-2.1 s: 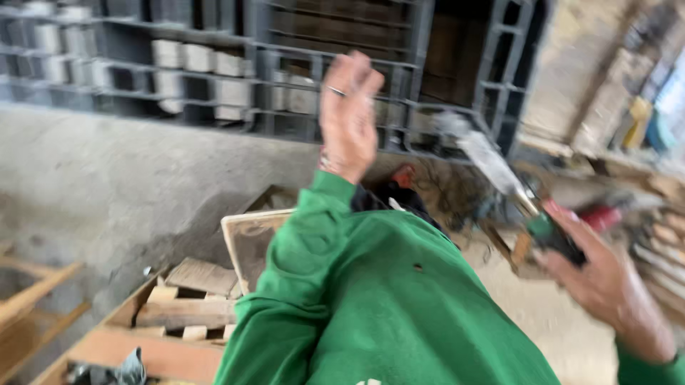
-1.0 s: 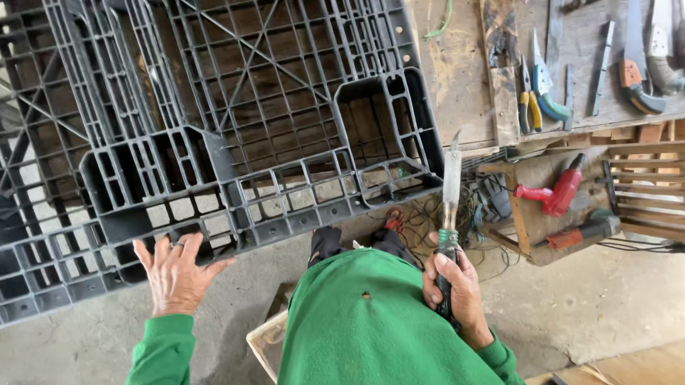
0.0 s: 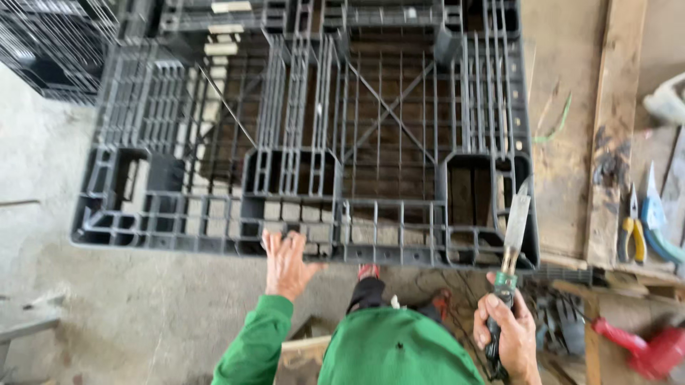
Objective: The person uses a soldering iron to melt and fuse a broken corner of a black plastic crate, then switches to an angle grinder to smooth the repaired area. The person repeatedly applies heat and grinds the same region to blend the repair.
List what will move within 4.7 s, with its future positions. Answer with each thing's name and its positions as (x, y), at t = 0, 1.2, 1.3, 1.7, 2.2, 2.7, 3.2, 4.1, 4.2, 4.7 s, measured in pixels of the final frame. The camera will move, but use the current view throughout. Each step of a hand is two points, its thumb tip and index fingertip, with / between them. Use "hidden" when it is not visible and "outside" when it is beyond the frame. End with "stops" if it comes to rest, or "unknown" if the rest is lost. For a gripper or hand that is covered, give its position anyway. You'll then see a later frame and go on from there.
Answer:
soldering iron with green and black handle: (508, 269) (466, 350) (503, 347) (575, 352) (512, 360) (469, 329) (433, 321) (438, 320) (437, 317) (434, 323)
black plastic pallet crate: (300, 107) (298, 147) (308, 151) (343, 195) (344, 174) stops
left hand: (324, 263)/(303, 240) (349, 277)/(324, 258) (377, 273)/(349, 261) (430, 274)/(397, 260) (287, 365)/(281, 358) (409, 359)/(404, 345) (447, 251)/(453, 234) (444, 246)/(449, 231) stops
right hand: (495, 300)/(490, 276) (429, 383)/(449, 351) (470, 378)/(486, 347) (550, 384)/(554, 352) outside/(502, 366) (475, 367)/(482, 333) (420, 353)/(442, 328) (423, 347)/(447, 325) (421, 347)/(444, 326) (421, 354)/(442, 329)

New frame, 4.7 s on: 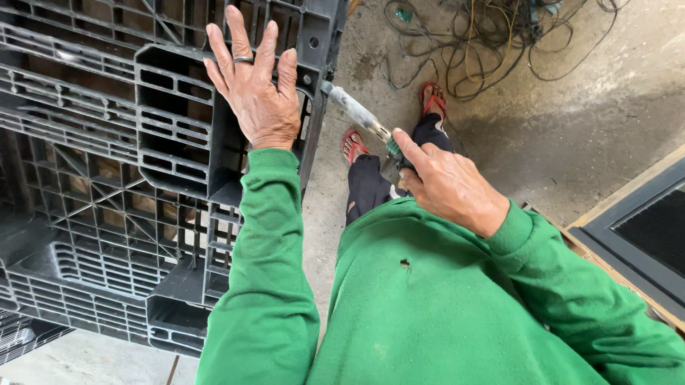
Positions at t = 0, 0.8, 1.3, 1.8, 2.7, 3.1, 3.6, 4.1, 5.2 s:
soldering iron with green and black handle: (383, 135) (384, 130) (386, 128) (392, 121) (387, 103) (382, 106) (376, 95) (389, 122) (389, 130)
left hand: (293, 49)/(276, 24) (294, 50)/(278, 28) (295, 51)/(280, 30) (293, 49)/(279, 29) (294, 49)/(280, 31) (293, 51)/(279, 34) (292, 49)/(278, 31) (291, 49)/(278, 31) (348, 170)/(351, 158)
right hand: (406, 176)/(397, 127) (406, 169)/(397, 123) (409, 166)/(401, 118) (419, 158)/(407, 113) (420, 145)/(405, 97) (418, 146)/(400, 99) (407, 130)/(394, 87) (421, 160)/(410, 116) (416, 169)/(405, 124)

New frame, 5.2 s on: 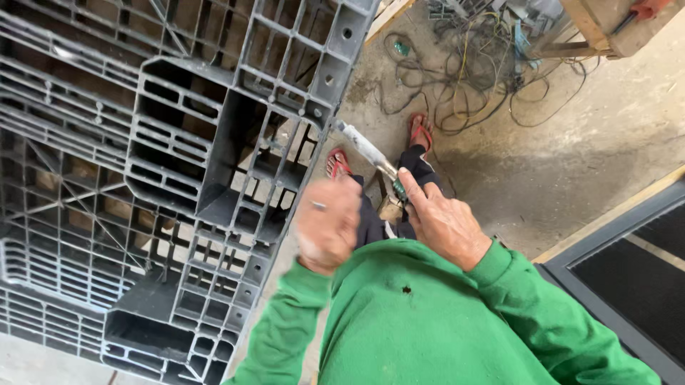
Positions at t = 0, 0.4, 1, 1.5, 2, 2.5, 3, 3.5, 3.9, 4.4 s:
soldering iron with green and black handle: (389, 171) (393, 151) (417, 147) (408, 202) (364, 246) (384, 222) (385, 235) (351, 256) stops
left hand: (347, 208)/(352, 197) (423, 246)/(421, 238) (403, 203)/(405, 203) (321, 253)/(316, 253) (275, 275)/(259, 279) (297, 232)/(296, 220) (293, 229)/(297, 216) (270, 331)/(255, 342) (256, 297)/(234, 290) (258, 294)/(235, 288)
right hand: (410, 212)/(405, 168) (425, 190)/(411, 148) (452, 184)/(438, 142) (441, 234)/(431, 208) (389, 265)/(374, 242) (406, 246)/(398, 222) (410, 257)/(400, 235) (381, 278)/(362, 248) (387, 290)/(367, 255) (391, 292)/(371, 262)

